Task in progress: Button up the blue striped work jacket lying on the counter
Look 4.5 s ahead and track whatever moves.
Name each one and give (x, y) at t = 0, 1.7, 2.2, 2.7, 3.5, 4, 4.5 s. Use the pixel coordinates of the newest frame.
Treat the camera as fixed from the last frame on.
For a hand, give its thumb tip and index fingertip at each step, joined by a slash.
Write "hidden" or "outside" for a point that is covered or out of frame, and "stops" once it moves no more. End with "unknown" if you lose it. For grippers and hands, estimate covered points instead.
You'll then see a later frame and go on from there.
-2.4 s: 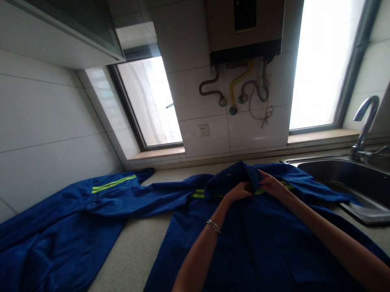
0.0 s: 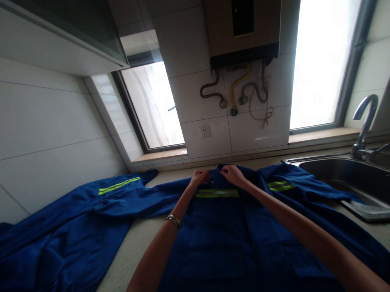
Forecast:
blue work jacket with yellow stripes: (247, 227) (244, 219) stops
left hand: (211, 170)/(211, 176) (220, 165)/(214, 158) (230, 182)/(226, 176) (236, 186)/(236, 178) (237, 188)/(237, 181) (237, 188)/(236, 179) (233, 184)/(234, 178)

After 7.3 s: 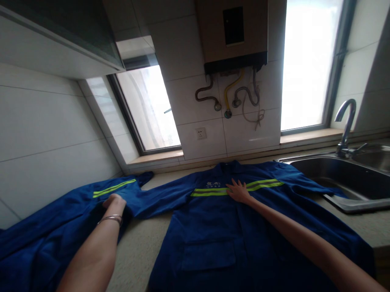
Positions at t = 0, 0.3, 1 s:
left hand: (125, 184)/(129, 184) (131, 179)/(135, 177) (205, 206)/(210, 190)
right hand: (227, 191)/(227, 185) (227, 192)/(227, 184) (221, 201)/(217, 192)

